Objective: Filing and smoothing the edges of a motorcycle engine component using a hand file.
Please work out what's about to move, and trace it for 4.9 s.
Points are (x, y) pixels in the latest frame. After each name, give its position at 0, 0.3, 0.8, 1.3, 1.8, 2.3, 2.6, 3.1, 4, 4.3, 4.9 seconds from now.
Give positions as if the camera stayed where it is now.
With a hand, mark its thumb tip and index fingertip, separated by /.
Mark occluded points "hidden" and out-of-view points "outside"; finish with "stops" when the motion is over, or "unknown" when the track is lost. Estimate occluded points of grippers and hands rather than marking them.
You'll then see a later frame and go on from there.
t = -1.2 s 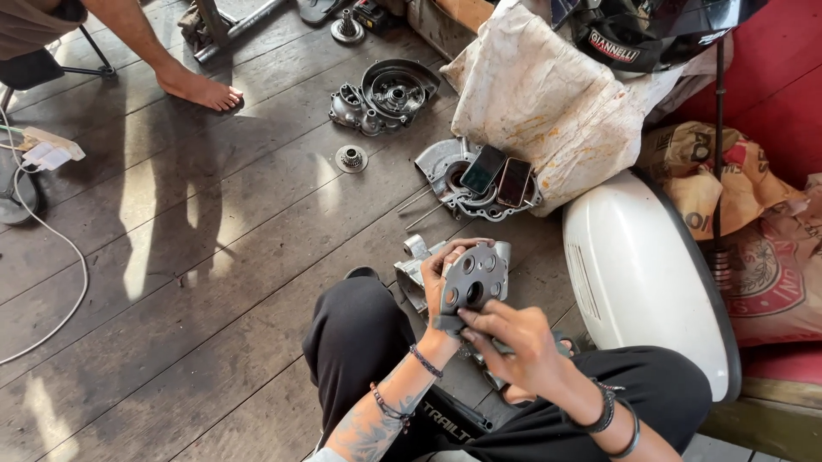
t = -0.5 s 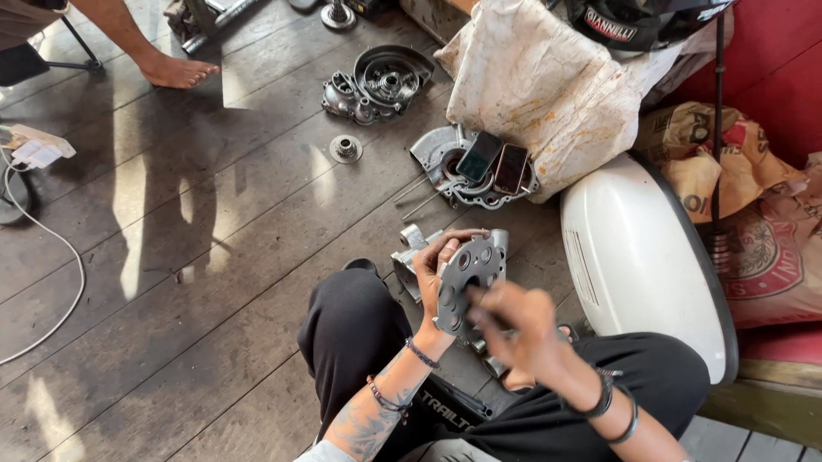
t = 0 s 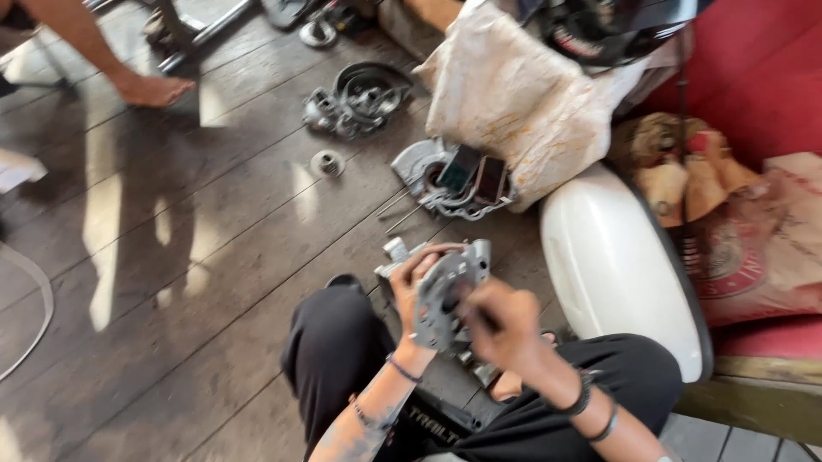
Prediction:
round grey metal plate with holes: (446, 299) (425, 296) (430, 290) (429, 290) (432, 290) (424, 294) (424, 296) (421, 294) (422, 291) (422, 290) (421, 284)
dark metal hand file: (485, 317) (462, 330) (461, 344) (476, 349) (485, 339) (472, 333) (472, 341) (462, 360) (464, 353) (481, 328) (505, 302)
left hand: (437, 253)/(460, 253) (411, 263)/(433, 254) (424, 249)/(447, 244) (407, 246)/(429, 237) (412, 254)/(435, 244) (406, 268)/(429, 245) (406, 267)/(426, 246) (399, 265)/(419, 246) (404, 265)/(425, 258) (412, 251)/(430, 235) (393, 256)/(427, 242)
right hand: (468, 305)/(464, 314) (441, 320)/(439, 310) (437, 341)/(429, 326) (451, 341)/(449, 340) (461, 331)/(459, 331) (449, 329)/(457, 324) (447, 342)/(456, 333) (438, 357)/(449, 356) (439, 353)/(446, 349) (457, 321)/(458, 316) (472, 301)/(474, 294)

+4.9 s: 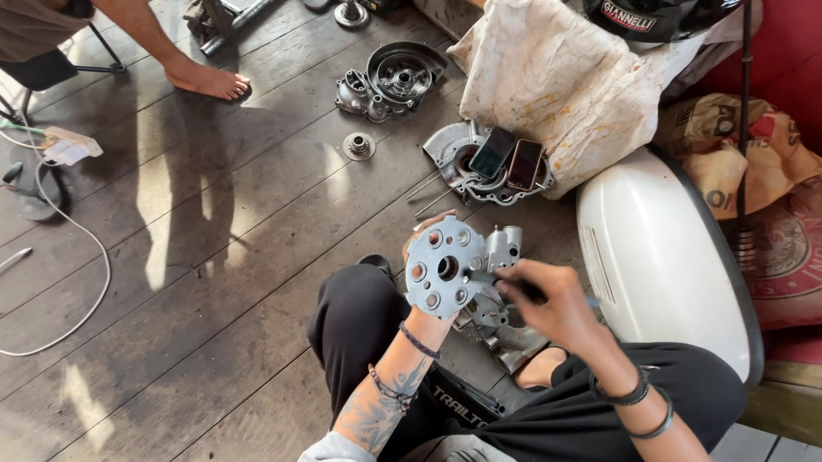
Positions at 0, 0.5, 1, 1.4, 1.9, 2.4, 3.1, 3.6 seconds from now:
round grey metal plate with holes: (444, 267) (461, 273) (459, 278) (464, 280) (463, 279) (458, 279) (460, 284) (464, 278)
dark metal hand file: (530, 289) (546, 272) (542, 271) (559, 261) (554, 264) (548, 263) (562, 255) (591, 236)
left hand: (417, 238)/(452, 225) (448, 255)/(472, 228) (449, 241)/(480, 238) (465, 245)/(483, 238) (467, 251)/(482, 239) (479, 272)/(477, 239) (426, 247)/(471, 240) (468, 250)/(486, 242)
right hand: (496, 286)/(499, 279) (505, 306)/(519, 290) (480, 321)/(500, 302) (497, 302)/(523, 281) (499, 301)/(522, 282) (490, 305)/(515, 283) (510, 274)/(532, 257) (522, 249)/(551, 231)

